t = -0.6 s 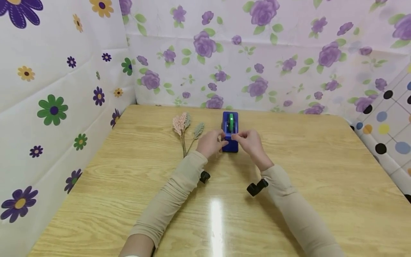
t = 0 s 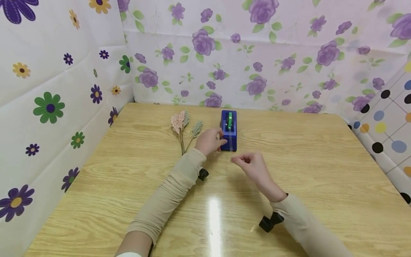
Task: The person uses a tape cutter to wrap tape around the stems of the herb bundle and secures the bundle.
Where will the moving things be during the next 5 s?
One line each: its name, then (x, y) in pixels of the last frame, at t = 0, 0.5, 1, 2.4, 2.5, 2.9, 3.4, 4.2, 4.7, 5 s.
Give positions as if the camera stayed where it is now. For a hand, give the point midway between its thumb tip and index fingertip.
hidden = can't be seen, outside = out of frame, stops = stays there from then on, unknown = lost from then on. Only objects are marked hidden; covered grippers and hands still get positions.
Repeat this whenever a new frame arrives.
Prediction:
pink and green dried herb bundle: (182, 137) (182, 137) (182, 137) (182, 141) (182, 142) (187, 149) (195, 158) (205, 159) stops
left hand: (223, 140) (222, 140) (198, 137) (185, 148) (185, 148) (199, 155) (214, 162) (218, 160) stops
right hand: (229, 159) (227, 170) (230, 167) (235, 169) (235, 168) (234, 166) (234, 166) (235, 161) (237, 155) (234, 154)

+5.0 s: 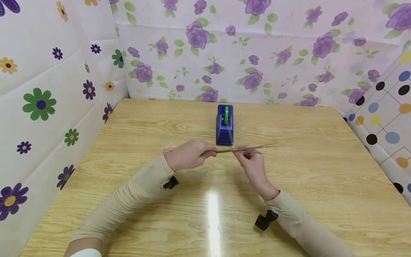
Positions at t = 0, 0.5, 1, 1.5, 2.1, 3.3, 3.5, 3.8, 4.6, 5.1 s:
pink and green dried herb bundle: (198, 152) (193, 150) (188, 148) (186, 149) (188, 153) (190, 149) (189, 149) (189, 149) (191, 146) (191, 144)
right hand: (230, 149) (253, 135) (241, 159) (238, 156) (238, 156) (239, 155) (238, 154) (236, 153) (238, 151) (239, 149)

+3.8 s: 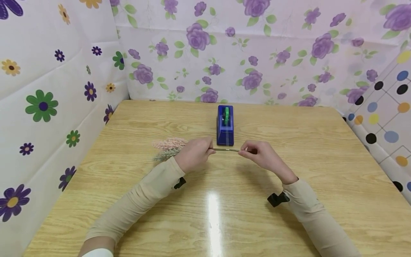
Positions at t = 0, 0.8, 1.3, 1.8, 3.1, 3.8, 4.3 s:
pink and green dried herb bundle: (190, 149) (191, 147) (191, 145) (192, 143) stops
left hand: (211, 151) (215, 149) (216, 147) (216, 147) (218, 144) (219, 139) (217, 143)
right hand: (236, 153) (239, 151) (239, 149) (238, 147) (239, 144) stops

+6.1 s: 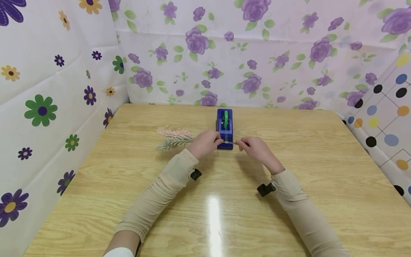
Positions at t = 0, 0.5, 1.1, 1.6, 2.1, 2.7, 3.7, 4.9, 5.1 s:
pink and green dried herb bundle: (194, 141) (191, 152) (191, 150) (192, 150) (191, 146) (192, 143) (192, 136) stops
left hand: (219, 143) (219, 151) (214, 153) (216, 150) (215, 149) (216, 147) (216, 140) stops
right hand: (236, 147) (241, 156) (241, 154) (239, 151) (239, 149) (238, 147) (237, 143) stops

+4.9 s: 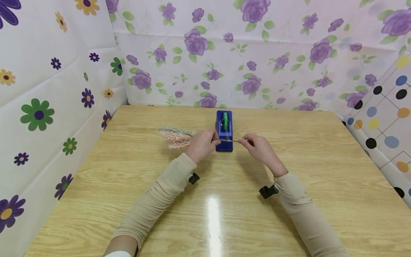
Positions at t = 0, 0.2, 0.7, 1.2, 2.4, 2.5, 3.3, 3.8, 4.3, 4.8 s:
pink and green dried herb bundle: (193, 139) (193, 140) (194, 141) (194, 138) (191, 148) (191, 149) (191, 152) (191, 149) (192, 147) (191, 144)
left hand: (217, 141) (218, 141) (217, 140) (216, 140) (215, 150) (215, 150) (216, 148) (216, 149) (217, 146) (215, 145)
right hand: (237, 142) (237, 143) (236, 142) (235, 144) (238, 151) (237, 151) (235, 147) (235, 145) (234, 145) (235, 142)

